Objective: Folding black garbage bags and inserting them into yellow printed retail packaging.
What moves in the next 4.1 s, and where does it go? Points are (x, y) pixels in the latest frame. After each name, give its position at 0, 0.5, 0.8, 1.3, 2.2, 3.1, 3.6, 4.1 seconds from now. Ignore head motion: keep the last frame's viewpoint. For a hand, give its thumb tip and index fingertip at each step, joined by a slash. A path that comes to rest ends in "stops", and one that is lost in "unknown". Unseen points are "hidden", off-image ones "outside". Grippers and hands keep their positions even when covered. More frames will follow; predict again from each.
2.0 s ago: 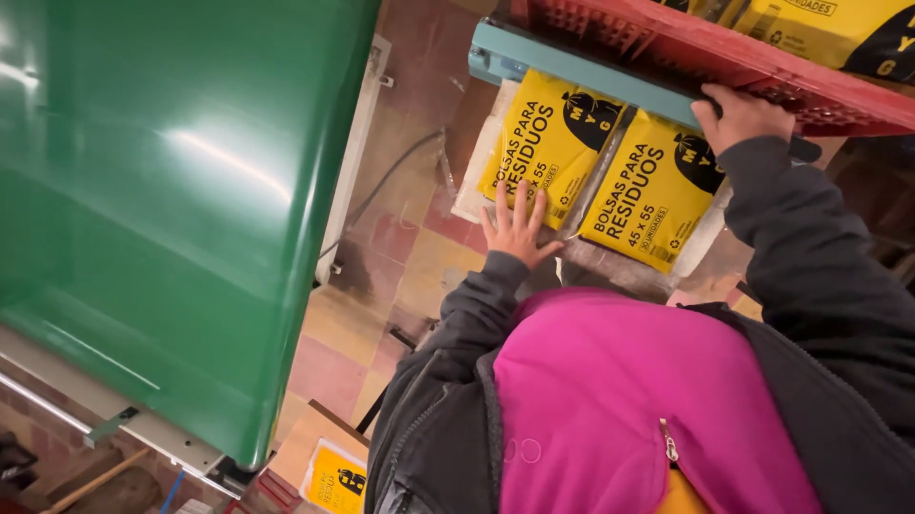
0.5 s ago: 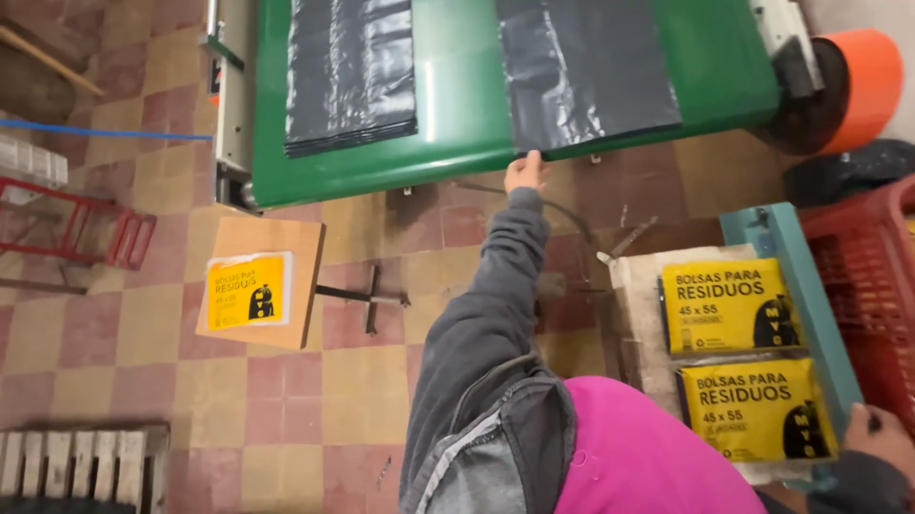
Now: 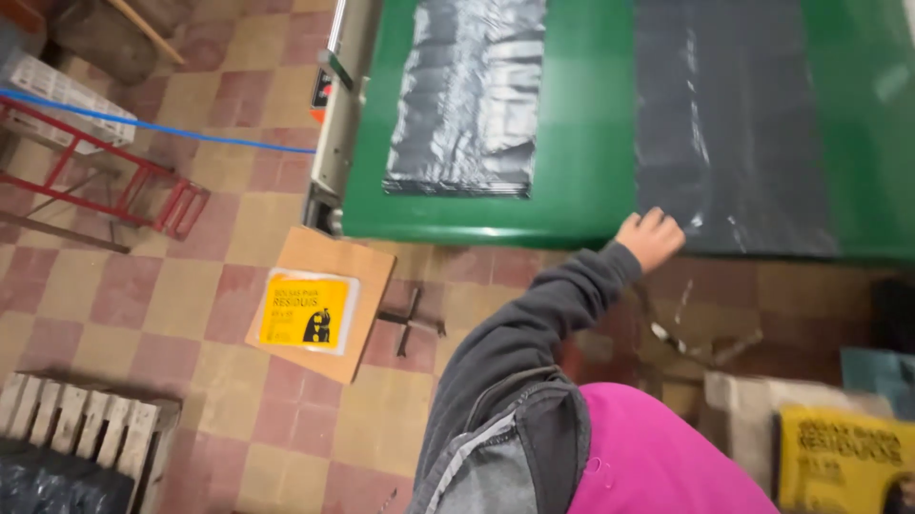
stack of black garbage bags: (729, 128) (708, 144) (709, 125) (704, 110) (718, 121) (708, 190) (689, 163) (689, 163)
stack of black garbage bags: (466, 93) (466, 93) (466, 93) (466, 93) (466, 93) (466, 93) (488, 85) (496, 76)
left hand: (671, 239)/(677, 231) (659, 220)/(658, 212) (642, 102)/(636, 102) (623, 99)/(614, 100) (640, 119)/(629, 104) (659, 160)/(650, 153) (486, 165)/(458, 127) (469, 191)/(447, 151)

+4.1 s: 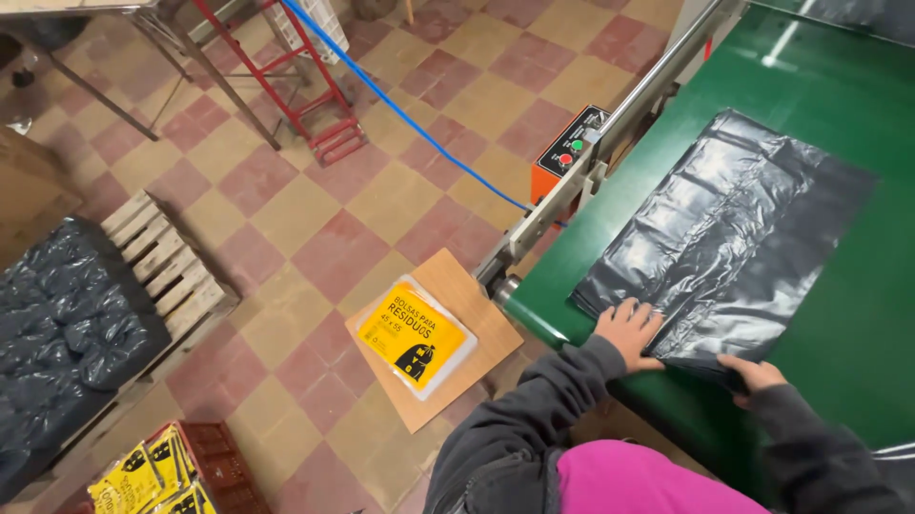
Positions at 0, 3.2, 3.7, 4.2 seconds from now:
stack of black garbage bags: (726, 243) (745, 271) stops
right hand: (735, 345)/(732, 364) outside unknown

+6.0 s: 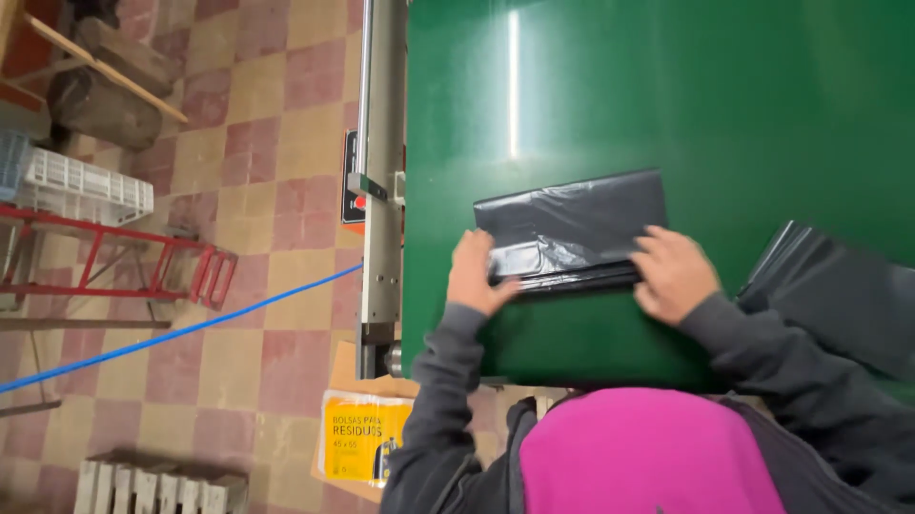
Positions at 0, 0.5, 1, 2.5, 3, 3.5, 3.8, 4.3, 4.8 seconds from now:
stack of black garbage bags: (572, 231) (611, 269) (648, 256) hidden (665, 309) (654, 301) (594, 334) (584, 335) (603, 355)
yellow printed bag package: hidden hidden hidden (343, 460) (490, 263) (518, 238) (524, 238) (521, 243) (557, 288)
left hand: (506, 272)/(481, 234) (591, 314)/(590, 312) (598, 236)/(575, 231) (379, 445)/(379, 444) (534, 293)/(533, 286) (574, 269)/(568, 260) (583, 275)/(576, 260) (542, 306)/(529, 299) (538, 355)/(532, 354)
right hand: (634, 282)/(624, 251) (612, 349)/(589, 323) (685, 283)/(671, 276) unknown

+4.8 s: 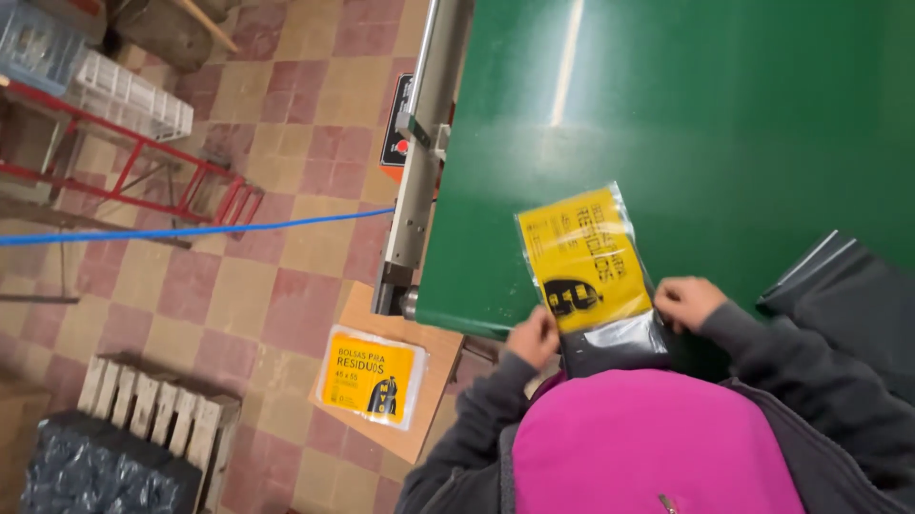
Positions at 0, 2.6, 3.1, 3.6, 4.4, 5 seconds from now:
stack of black garbage bags: (851, 307) (851, 307) (851, 307) (725, 304) (597, 301) (545, 315)
yellow printed bag package: (586, 264) (660, 254) stops
yellow printed bag package: hidden (357, 372) (364, 381) (345, 307) (492, 221) (499, 224)
left hand: (552, 326)/(547, 324) (381, 378)/(382, 379) (400, 382)/(396, 382) (393, 327)/(389, 320) (541, 258)/(534, 249) (488, 288)/(473, 279)

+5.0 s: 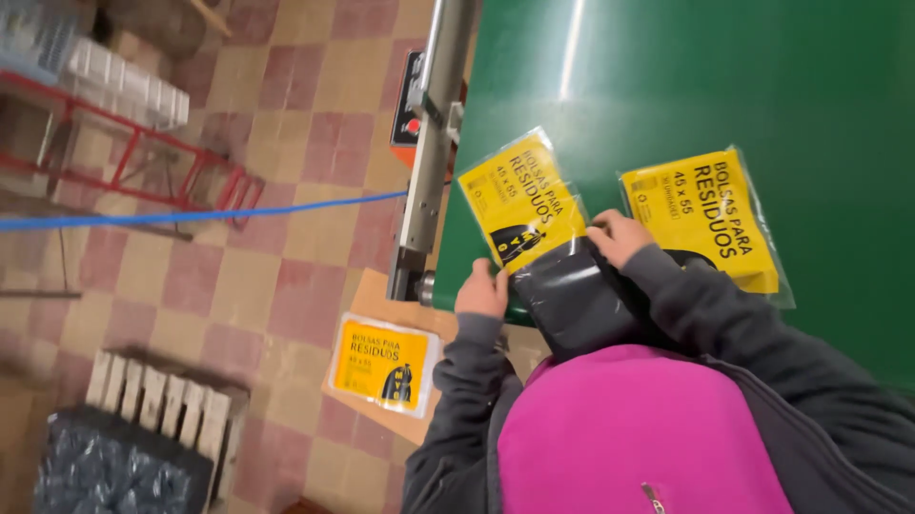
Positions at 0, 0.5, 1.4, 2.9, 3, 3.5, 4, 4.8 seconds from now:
stack of black garbage bags: (572, 297) (573, 320) hidden hidden hidden hidden hidden hidden
yellow printed bag package: (703, 221) (703, 221) (703, 221) (725, 232) (706, 289) (636, 485) (779, 498) outside
yellow printed bag package: (522, 204) (502, 267) (617, 189) (703, 242) (697, 314) (622, 504) outside outside
left hand: (513, 270)/(497, 262) (524, 324)/(520, 321) (547, 241)/(537, 240) (713, 323)/(695, 275) (705, 373)/(677, 307) (623, 508)/(633, 473) outside outside
right hand: (593, 230)/(600, 222) (620, 285)/(623, 282) (688, 162)/(688, 173) (767, 266)/(767, 255) (729, 338)/(724, 324) (638, 509)/(621, 491) outside outside

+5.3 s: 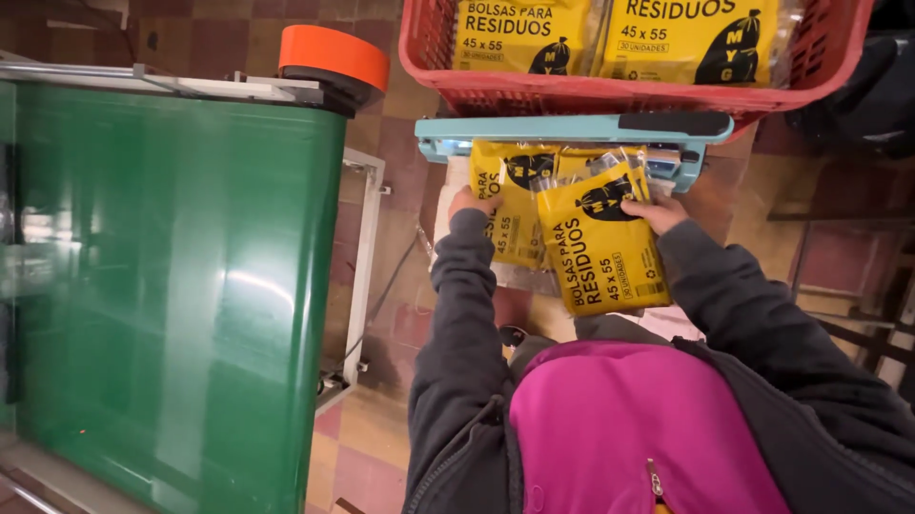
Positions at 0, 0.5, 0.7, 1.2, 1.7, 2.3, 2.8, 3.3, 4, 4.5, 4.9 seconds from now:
yellow printed bag package: (598, 228) (585, 254) (587, 256) (603, 268) (596, 294) (579, 297) (596, 279) (614, 266) (547, 240) (477, 297) hidden
yellow printed bag package: (603, 243) (592, 265) (592, 267) (610, 278) (603, 300) (584, 302) (602, 285) (614, 270) (544, 238) (475, 295) hidden
filled yellow bag package: (510, 200) (457, 235) (408, 255) (539, 227) (533, 234) (493, 252) outside outside hidden hidden hidden
filled yellow bag package: (589, 163) (589, 163) (589, 163) (589, 163) (542, 250) (499, 268) (496, 1) outside hidden hidden hidden
left hand: (502, 199)/(480, 197) (444, 238)/(438, 231) (405, 254)/(402, 246) (513, 222)/(502, 225) (523, 267)/(502, 265) (488, 284)/(475, 271) outside outside (439, 302)/(433, 302) (301, 336)/(286, 327) (271, 346)/(261, 337)
right hand: (626, 203)/(622, 190) (604, 221)/(605, 216) (608, 223)/(607, 217) (624, 238)/(616, 232) (610, 268)/(598, 258) (590, 270)/(577, 261) (622, 257)/(609, 248) (646, 264)/(636, 246) (597, 210)/(606, 204) (366, 328)/(353, 315) (305, 273)/(259, 254)

